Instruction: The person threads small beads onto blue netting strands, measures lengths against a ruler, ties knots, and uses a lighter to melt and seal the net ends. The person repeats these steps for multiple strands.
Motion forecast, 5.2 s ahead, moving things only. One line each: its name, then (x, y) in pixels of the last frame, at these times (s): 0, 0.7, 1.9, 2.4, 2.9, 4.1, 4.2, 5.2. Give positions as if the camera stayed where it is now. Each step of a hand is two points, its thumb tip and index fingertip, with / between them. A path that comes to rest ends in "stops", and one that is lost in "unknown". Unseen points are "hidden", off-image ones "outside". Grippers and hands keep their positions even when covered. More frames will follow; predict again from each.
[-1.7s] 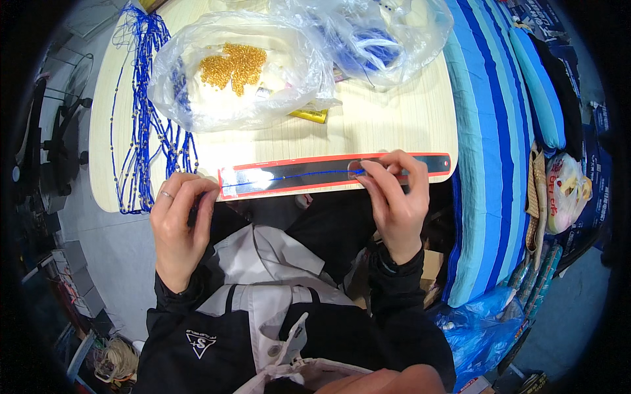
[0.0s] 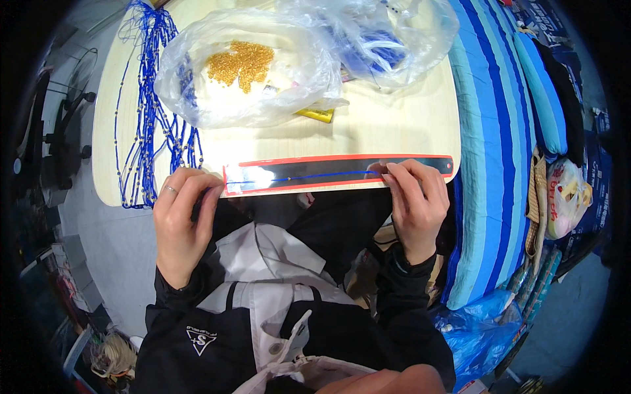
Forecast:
blue beaded strand: (288, 178) (292, 178) (290, 175) (321, 224) (313, 267) (306, 263) stops
left hand: (213, 190)/(212, 185) (218, 189)/(219, 182) (273, 218)/(258, 184) (310, 230)/(308, 224) (293, 263)/(296, 262) (290, 271)/(288, 271) (289, 270)/(286, 269) unknown
right hand: (392, 177)/(395, 168) (402, 176)/(395, 160) (384, 183)/(390, 180) (344, 219)/(347, 222) (308, 259)/(319, 256) (308, 257)/(315, 258) stops

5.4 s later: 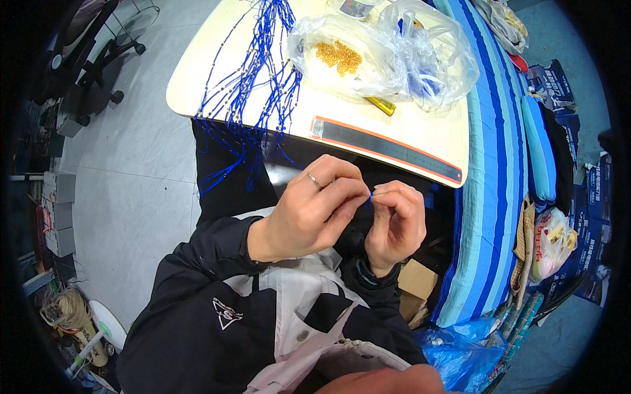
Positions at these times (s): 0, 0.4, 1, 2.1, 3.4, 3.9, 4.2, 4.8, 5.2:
blue beaded strand: (371, 195) (372, 199) (368, 199) (368, 197) (366, 202) (327, 200) (366, 184) (356, 150) (355, 148)
left hand: (354, 202)/(357, 190) (354, 202)/(362, 190) (355, 198)/(357, 188) (355, 196)/(356, 188) (351, 203)/(358, 192) (344, 208)/(378, 193) (343, 187)/(351, 174) (296, 138)/(302, 129) (295, 138)/(300, 129)
right hand: (371, 193)/(378, 194) (373, 194)/(379, 195) (372, 193)/(377, 195) (366, 195)/(374, 194) (373, 197)/(374, 195) (365, 204)/(365, 197) (406, 190)/(404, 190) (414, 167)/(416, 167) (413, 165)/(416, 166)

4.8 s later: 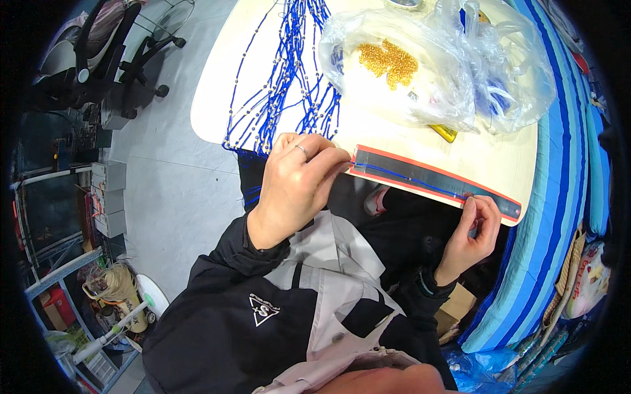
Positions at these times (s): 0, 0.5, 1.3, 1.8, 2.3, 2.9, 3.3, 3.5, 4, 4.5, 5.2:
blue beaded strand: (406, 180) (406, 177) (401, 175) (399, 175) (403, 174) (441, 227) (424, 239) (420, 248) (409, 245) (422, 239) (407, 207)
left hand: (338, 164)/(344, 157) (336, 165)/(341, 158) (330, 162)/(334, 159) (327, 162)/(331, 158) (334, 166)/(339, 150) (427, 225)/(433, 220) (403, 232)/(411, 235) (383, 238)/(403, 248) (384, 231)/(392, 242) (392, 233)/(393, 233) (357, 190)/(344, 197)
right hand: (470, 200)/(473, 201) (470, 197)/(473, 198) (441, 216)/(465, 194) (446, 217)/(466, 196) (466, 198)/(474, 192) (440, 224)/(451, 219) (435, 243)/(441, 238) (432, 250)/(439, 243) (445, 252)/(455, 224) (470, 254)/(467, 254) (490, 234)/(482, 237)

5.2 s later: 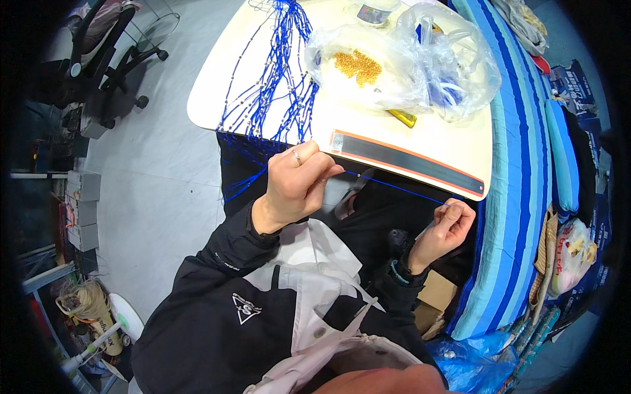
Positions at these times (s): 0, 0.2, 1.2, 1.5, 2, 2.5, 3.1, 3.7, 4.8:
blue beaded strand: (380, 182) (383, 168) (371, 131) (375, 139) (391, 147) (356, 154) (342, 153) (355, 166) (350, 189)
left hand: (335, 167)/(325, 170) (336, 167)/(330, 168) (319, 145)/(319, 144) (315, 144)/(317, 143) (312, 143)/(312, 142) (315, 147)/(322, 140) (314, 158)/(318, 149) (285, 135)/(287, 132) (313, 161)/(305, 146)
right hand: (458, 204)/(451, 209) (462, 204)/(454, 206) (439, 178)/(445, 179) (443, 180)/(448, 181) (452, 184)/(454, 185) (362, 187)/(388, 158) (348, 178)/(362, 159) (439, 208)/(430, 213) (468, 219)/(458, 220)

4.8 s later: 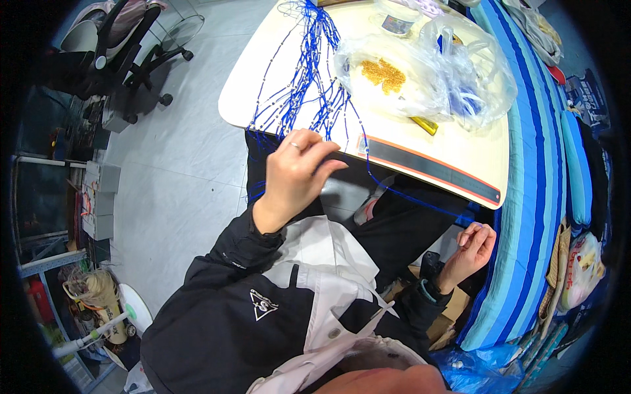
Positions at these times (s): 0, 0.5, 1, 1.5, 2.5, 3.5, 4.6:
blue beaded strand: (380, 183) (365, 158) (365, 158) hidden hidden hidden hidden
bundle of blue beaded strands: (308, 84) (308, 84) (308, 84) (313, 90) (327, 89) (315, 70) (315, 70)
blue beaded strand: hidden hidden hidden hidden hidden (319, 116) (378, 145)
left hand: (340, 162)/(333, 147) (337, 143)/(337, 142) (242, 122)/(228, 116) (303, 178)/(303, 165) (329, 82)/(338, 64) (303, 117)/(303, 109) (321, 131)/(322, 122)
right hand: (484, 226)/(475, 227) (447, 210)/(450, 212) (348, 176)/(361, 158) (298, 157)/(301, 149) (375, 180)/(361, 176) (325, 141)/(337, 118) (442, 162)/(440, 166)

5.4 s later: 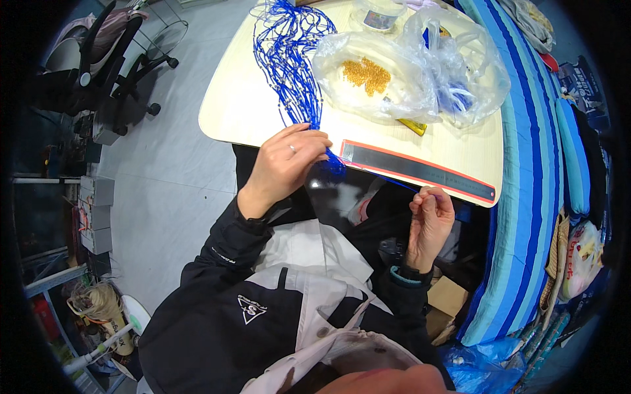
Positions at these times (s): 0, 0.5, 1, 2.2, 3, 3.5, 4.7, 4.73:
blue beaded strand: (367, 170) (351, 177) (368, 210) (362, 219) (361, 209) (361, 211) stops
left hand: (322, 155)/(322, 148) (302, 170)/(299, 161) (374, 213)/(377, 205) (359, 208)/(362, 196) (347, 215)/(346, 212) (349, 215)/(346, 210) (342, 216)/(352, 210) (342, 217)/(352, 210)
right hand: (429, 194)/(431, 185) (439, 195)/(432, 191) (398, 214)/(395, 209) (365, 221)/(362, 215) (359, 220)/(365, 218) (359, 220)/(370, 219) (372, 220)/(377, 219) (373, 219)/(378, 218)

